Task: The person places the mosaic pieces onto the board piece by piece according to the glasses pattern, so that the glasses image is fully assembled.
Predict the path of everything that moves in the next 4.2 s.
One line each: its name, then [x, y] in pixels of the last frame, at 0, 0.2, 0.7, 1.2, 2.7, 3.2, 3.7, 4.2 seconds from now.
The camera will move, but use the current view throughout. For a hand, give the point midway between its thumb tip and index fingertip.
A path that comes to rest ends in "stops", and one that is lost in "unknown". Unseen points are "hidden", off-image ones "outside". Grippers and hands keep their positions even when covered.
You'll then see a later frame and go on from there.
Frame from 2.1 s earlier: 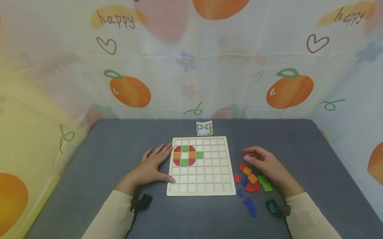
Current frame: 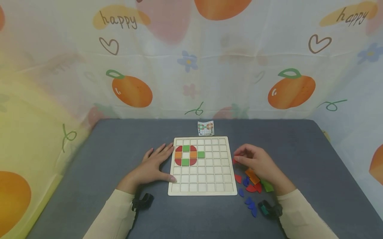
red quarter-circle tile: [235, 161] [228, 156] [212, 151] [208, 148] stops
right hand: [230, 157] [224, 154] [210, 148] [206, 145] [205, 145] [207, 139] [223, 141] [241, 151]

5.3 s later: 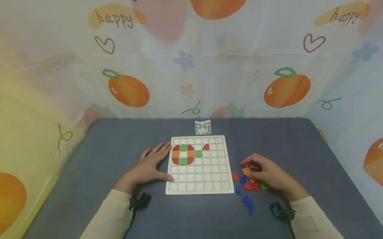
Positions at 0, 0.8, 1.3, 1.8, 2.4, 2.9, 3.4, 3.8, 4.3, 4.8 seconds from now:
orange square tile: [247, 171] [249, 172] [245, 162] [228, 154] [213, 148] [206, 153] stops
right hand: [239, 170] [240, 171] [240, 161] [225, 153] [210, 146] [203, 151] [203, 152] [204, 151] [203, 150] [207, 142]

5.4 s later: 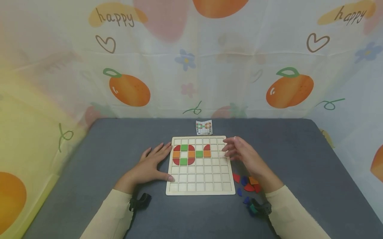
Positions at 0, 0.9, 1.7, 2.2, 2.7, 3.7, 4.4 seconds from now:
red quarter-circle tile: [237, 179] [236, 177] [237, 172] [237, 172] [238, 168] [239, 166] [223, 163]
right hand: [224, 140] [229, 168] [228, 170] [229, 169] [232, 166] [234, 167] [219, 165]

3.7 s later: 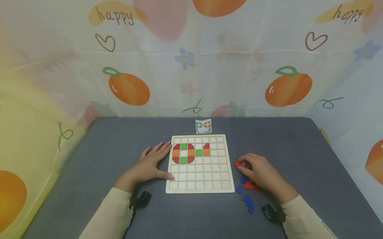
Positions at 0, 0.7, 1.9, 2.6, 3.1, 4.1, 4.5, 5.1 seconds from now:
red quarter-circle tile: [238, 164] [223, 161] [207, 158] stops
orange square tile: [253, 179] [253, 179] [253, 179] [253, 179] [253, 179] [253, 179] [252, 178] [253, 169]
right hand: [233, 165] [218, 163] [203, 158] [216, 151] [237, 149] [245, 163] [244, 172] [245, 169]

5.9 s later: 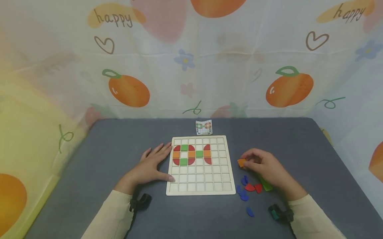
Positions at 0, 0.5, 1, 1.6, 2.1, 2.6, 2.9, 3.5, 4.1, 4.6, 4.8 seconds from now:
orange square tile: [242, 163] [230, 151] [218, 146] [214, 147] stops
right hand: [238, 161] [226, 149] [215, 144] [211, 144] [212, 145] [212, 139] [218, 136] [244, 146] [243, 170] [243, 184] [243, 184]

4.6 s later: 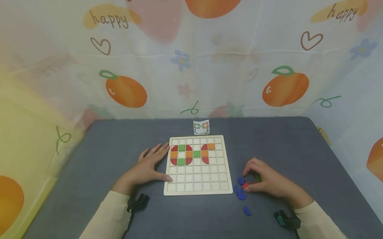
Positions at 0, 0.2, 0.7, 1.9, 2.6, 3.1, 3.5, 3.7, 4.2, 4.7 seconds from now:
red quarter-circle tile: [245, 186] [247, 183] [247, 177] [250, 174] [250, 172] [253, 166] [250, 165] [249, 163] [237, 156] [223, 147]
right hand: [239, 183] [240, 183] [241, 178] [246, 175] [244, 172] [246, 166] [242, 166] [241, 164] [233, 157] [220, 146]

